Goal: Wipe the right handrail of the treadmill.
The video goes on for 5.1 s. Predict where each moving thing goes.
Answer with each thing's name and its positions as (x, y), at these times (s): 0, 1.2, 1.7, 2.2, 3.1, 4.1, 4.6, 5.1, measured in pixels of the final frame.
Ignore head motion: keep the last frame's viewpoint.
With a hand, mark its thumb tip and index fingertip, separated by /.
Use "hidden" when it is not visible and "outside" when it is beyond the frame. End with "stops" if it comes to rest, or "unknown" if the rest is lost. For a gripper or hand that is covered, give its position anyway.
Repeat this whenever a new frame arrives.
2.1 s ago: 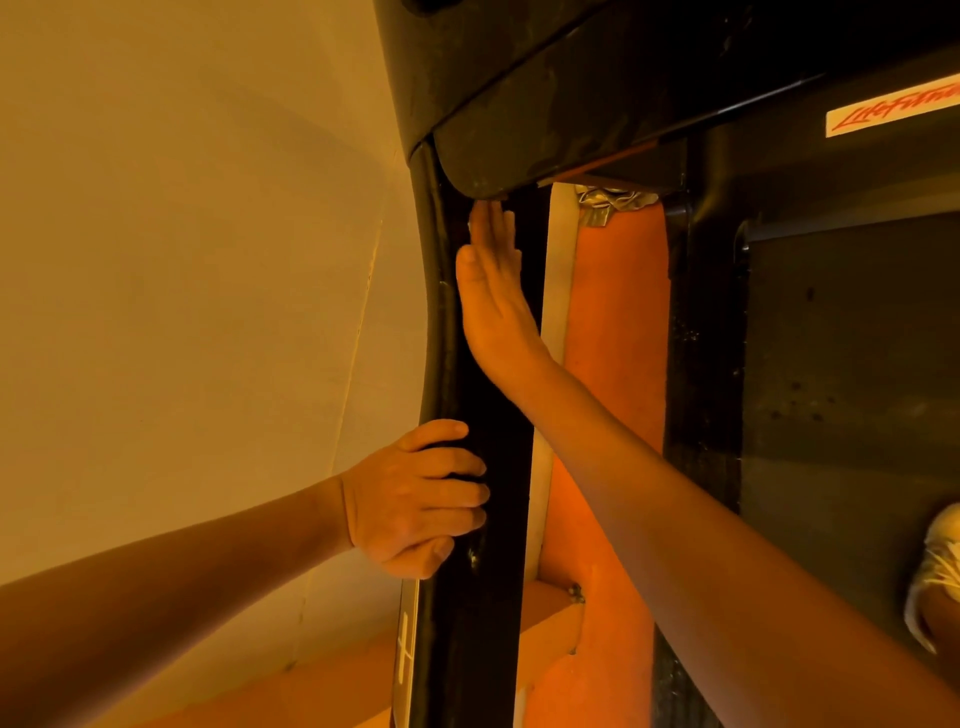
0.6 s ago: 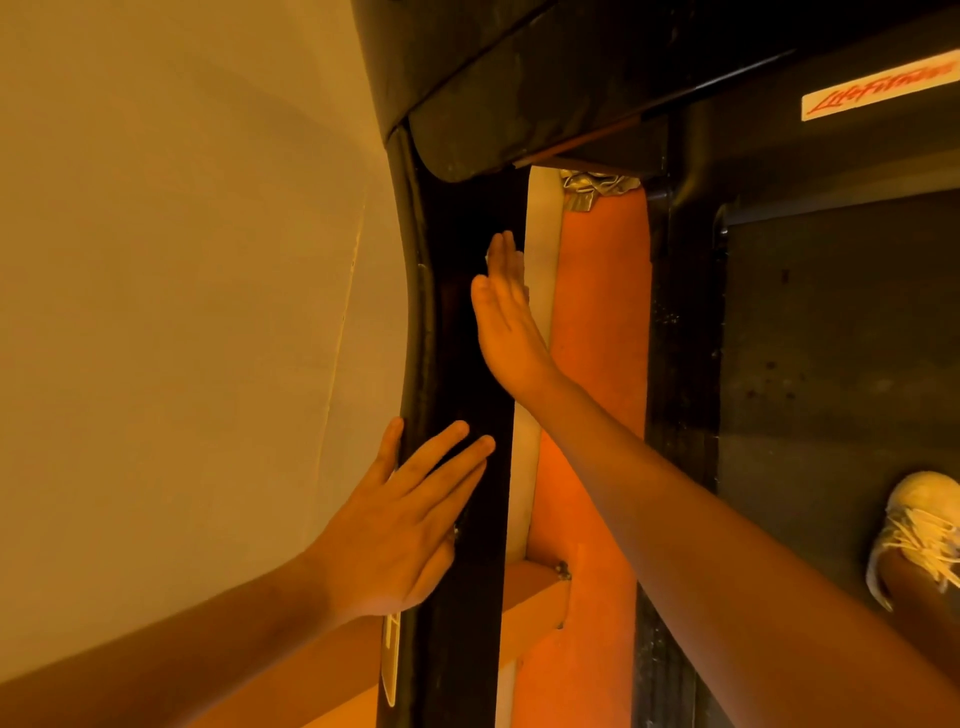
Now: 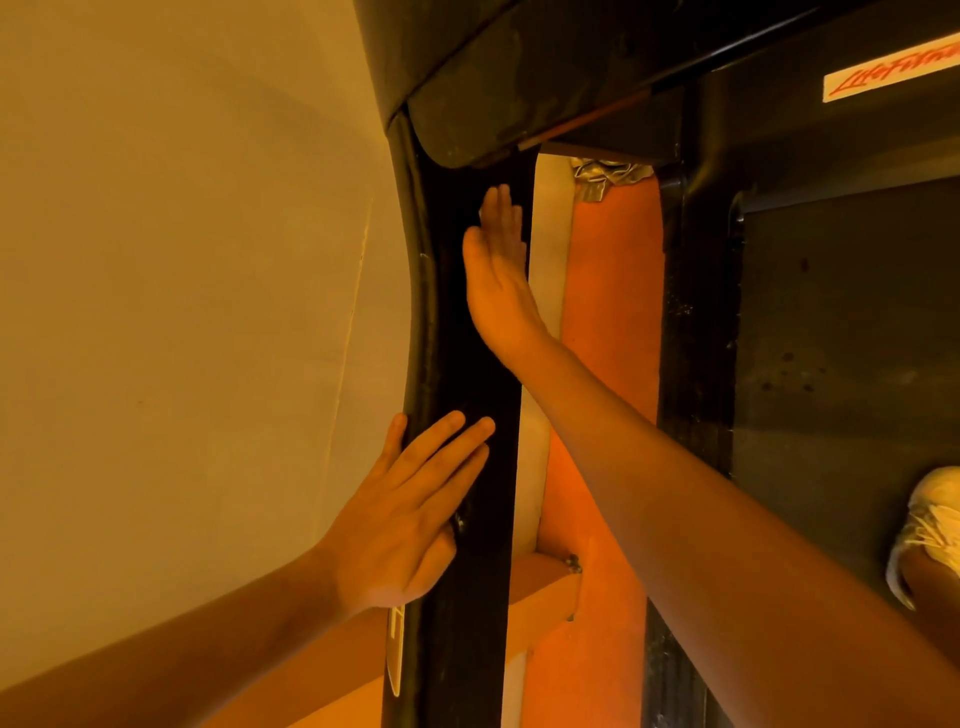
small pale wiping cloth: (482, 215) (490, 225) (444, 243) hidden hidden (466, 272) (442, 278) (457, 286)
left hand: (453, 513)/(485, 440) (459, 513)/(489, 442) (458, 511)/(491, 443) (458, 511)/(494, 453) (454, 513)/(495, 459) (455, 512)/(498, 460) (454, 514)/(496, 475) (451, 515)/(494, 478)
right hand: (475, 235)/(492, 198) (476, 239)/(495, 203) (436, 279)/(457, 219) (438, 296)/(452, 229) (504, 190)/(519, 170) (459, 297)/(477, 244) (443, 314)/(455, 252) (454, 317)/(469, 257)

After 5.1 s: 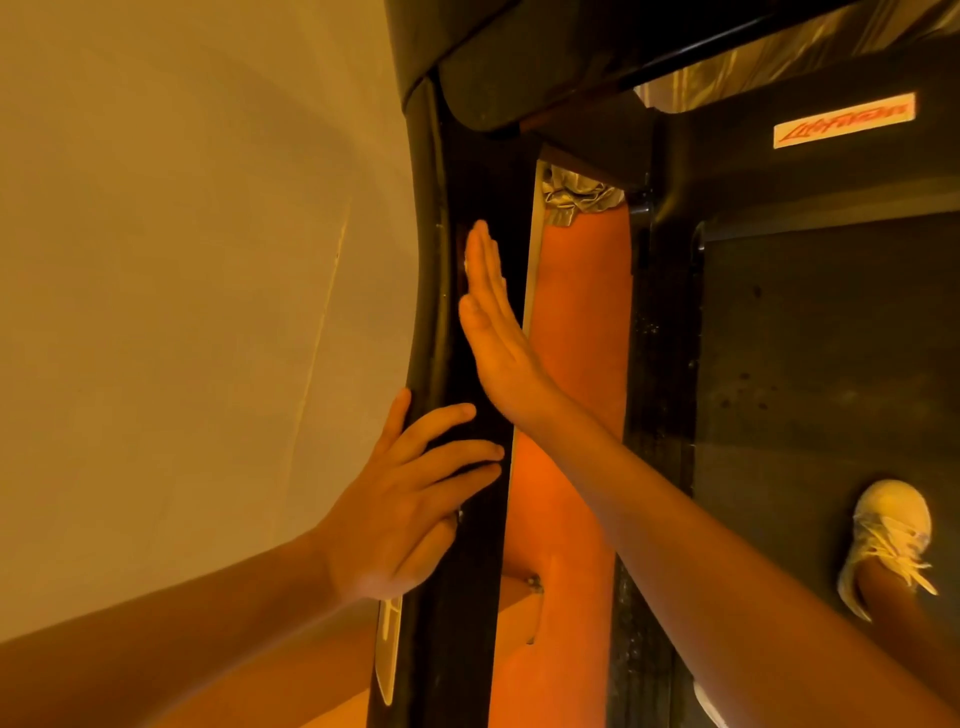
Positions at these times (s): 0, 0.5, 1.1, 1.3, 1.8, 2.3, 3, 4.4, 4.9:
small pale wiping cloth: (466, 266) (488, 293) (509, 320) (468, 272) (467, 285) (454, 262) (481, 336) (495, 319) (487, 342)
left hand: (455, 501)/(497, 465) (455, 501)/(495, 470) (452, 504)/(495, 470) (451, 501)/(494, 466) (453, 498)/(497, 458) (452, 499)/(497, 457) (452, 550)/(450, 463) (438, 619)/(441, 534) (446, 608)/(442, 530)
right hand: (462, 297)/(480, 237) (483, 319)/(502, 267) (498, 329)/(519, 295) (462, 303)/(485, 249) (458, 320)/(483, 261) (448, 297)/(472, 232) (478, 357)/(493, 301) (483, 337)/(505, 299) (476, 363)/(498, 321)

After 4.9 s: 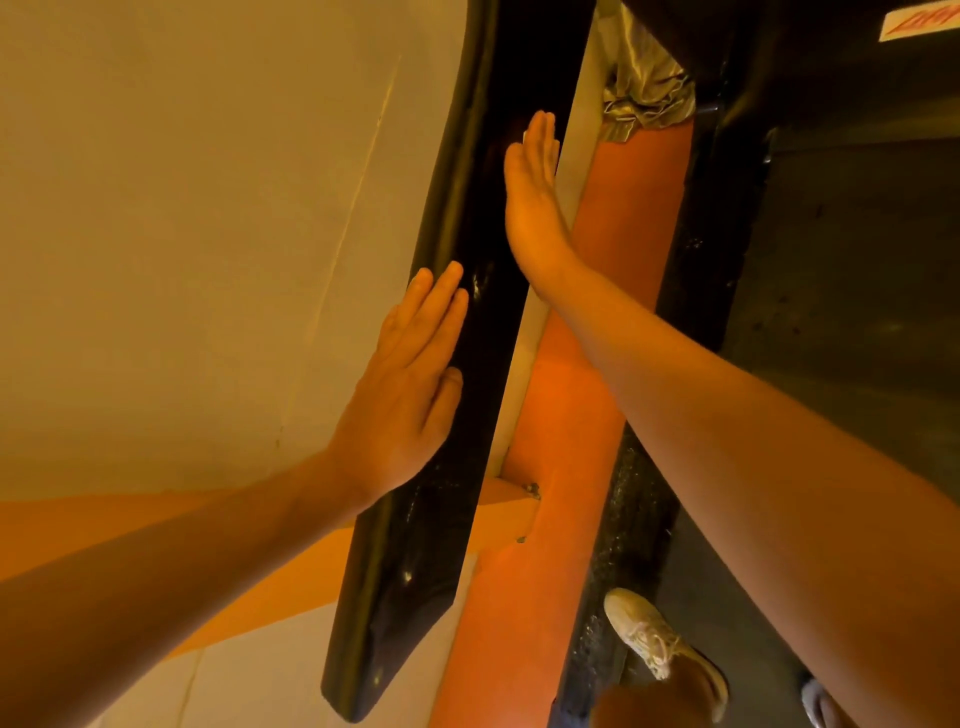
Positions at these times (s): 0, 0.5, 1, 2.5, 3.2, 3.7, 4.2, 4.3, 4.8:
small pale wiping cloth: (525, 138) (526, 103) (522, 129) (511, 119) (495, 113) (496, 126) (503, 139) (509, 171) (485, 153)
right hand: (511, 153)/(539, 121) (516, 122)/(543, 91) (515, 150)/(541, 107) (499, 130)/(530, 92) (487, 145)/(518, 93) (495, 153)/(519, 103) (497, 160)/(523, 115) (503, 196)/(529, 151) (479, 172)/(504, 114)

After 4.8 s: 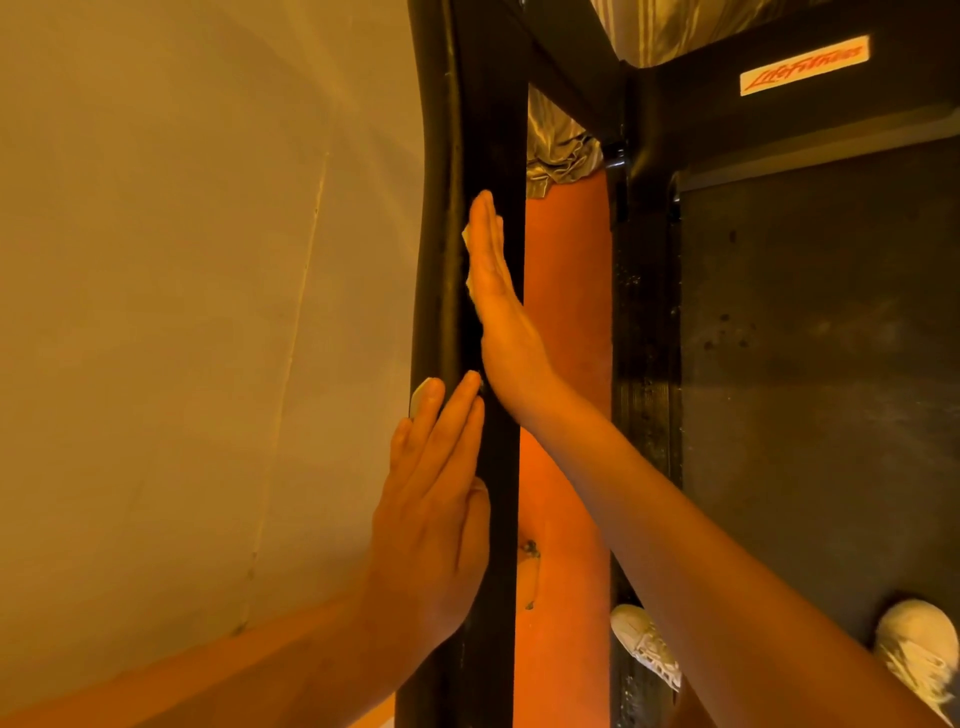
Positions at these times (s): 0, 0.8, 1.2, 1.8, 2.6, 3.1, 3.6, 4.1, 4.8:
small pale wiping cloth: (466, 248) (439, 213) (489, 301) (505, 318) (479, 250) (454, 259) (479, 282) (486, 308) (502, 305)
right hand: (465, 267)/(478, 208) (445, 225)/(431, 176) (487, 312)/(494, 262) (510, 301)/(518, 264) (482, 230)/(497, 204) (466, 254)/(479, 199) (471, 273)/(489, 227) (489, 303)/(496, 256) (496, 332)/(505, 290)

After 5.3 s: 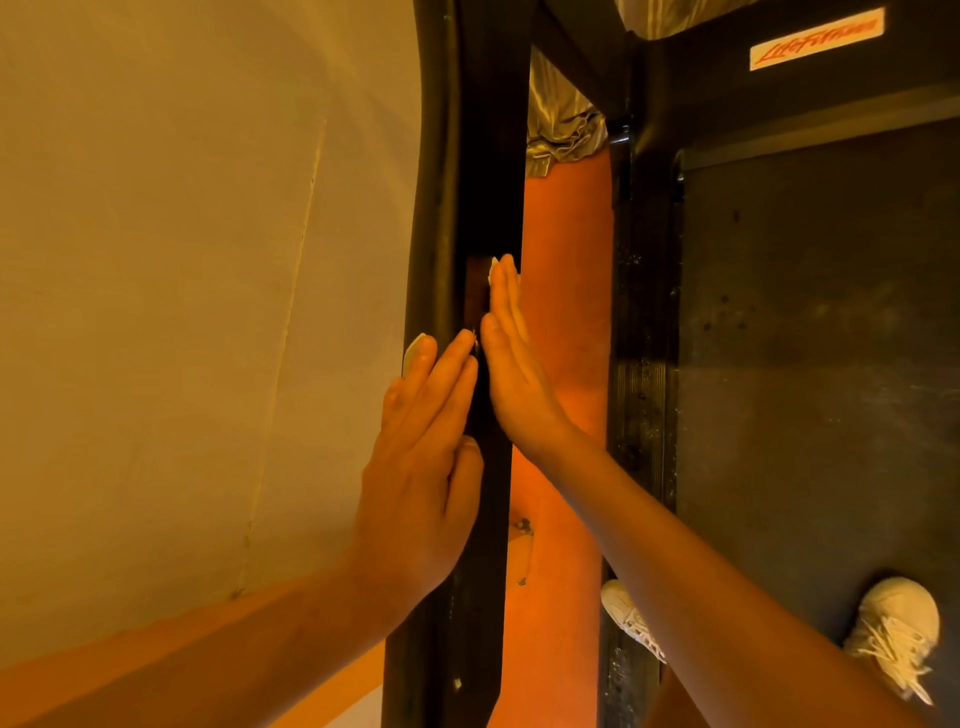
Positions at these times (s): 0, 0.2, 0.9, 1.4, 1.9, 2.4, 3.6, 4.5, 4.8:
small pale wiping cloth: (492, 275) (492, 257) (499, 282) (504, 279) (474, 295) (497, 300) (484, 300) (488, 298) (445, 280)
left hand: (464, 428)/(466, 352) (462, 428)/(467, 352) (463, 428)/(467, 351) (462, 431)/(466, 351) (463, 431)/(468, 354) (462, 431)/(469, 355) (454, 549)/(458, 470) stops
right hand: (480, 315)/(498, 262) (488, 310)/(502, 254) (490, 318)/(511, 272) (501, 316)/(512, 273) (484, 339)/(486, 282) (495, 323)/(500, 277) (484, 338)/(496, 282) (487, 339)/(494, 286) (452, 331)/(464, 263)

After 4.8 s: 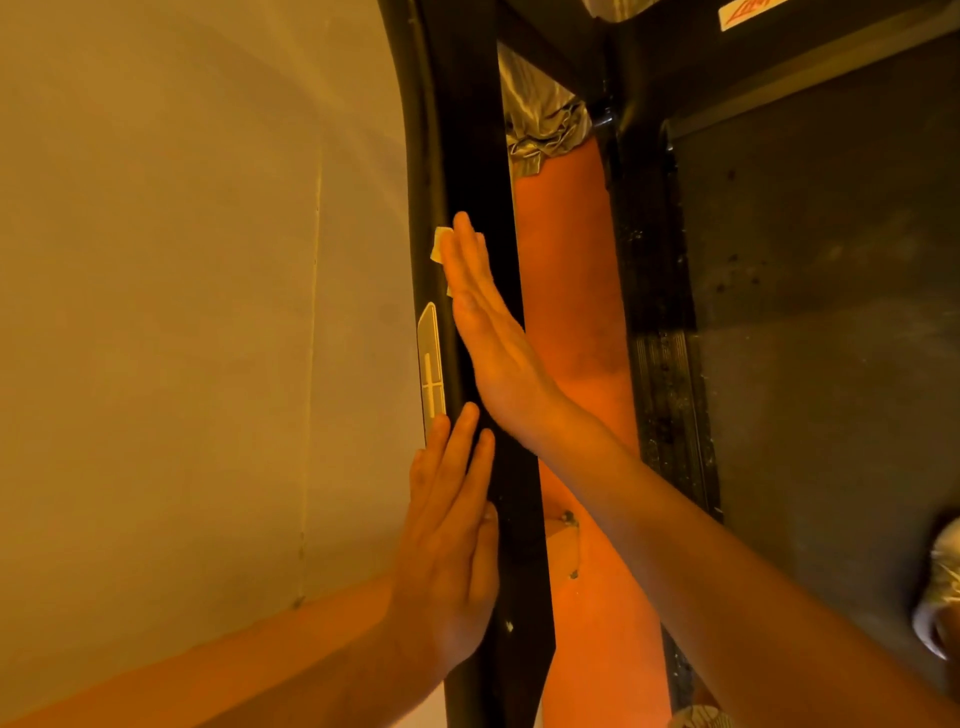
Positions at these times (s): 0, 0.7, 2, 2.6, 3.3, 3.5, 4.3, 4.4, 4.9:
small pale wiping cloth: (442, 251) (509, 279) (502, 280) (497, 290) (504, 306) (504, 304) (494, 266) (504, 299) (496, 300)
left hand: (484, 494)/(481, 422) (482, 494)/(482, 422) (489, 498)/(488, 422) (493, 495)/(481, 418) (496, 503)/(489, 422) (500, 554)/(503, 473) (498, 573)/(526, 528) stops
right hand: (455, 293)/(458, 236) (506, 308)/(513, 274) (496, 313)/(506, 270) (495, 321)/(501, 281) (503, 340)/(507, 298) (501, 334)/(508, 297) (487, 301)/(499, 265) (497, 332)/(508, 294) (484, 329)/(495, 286)

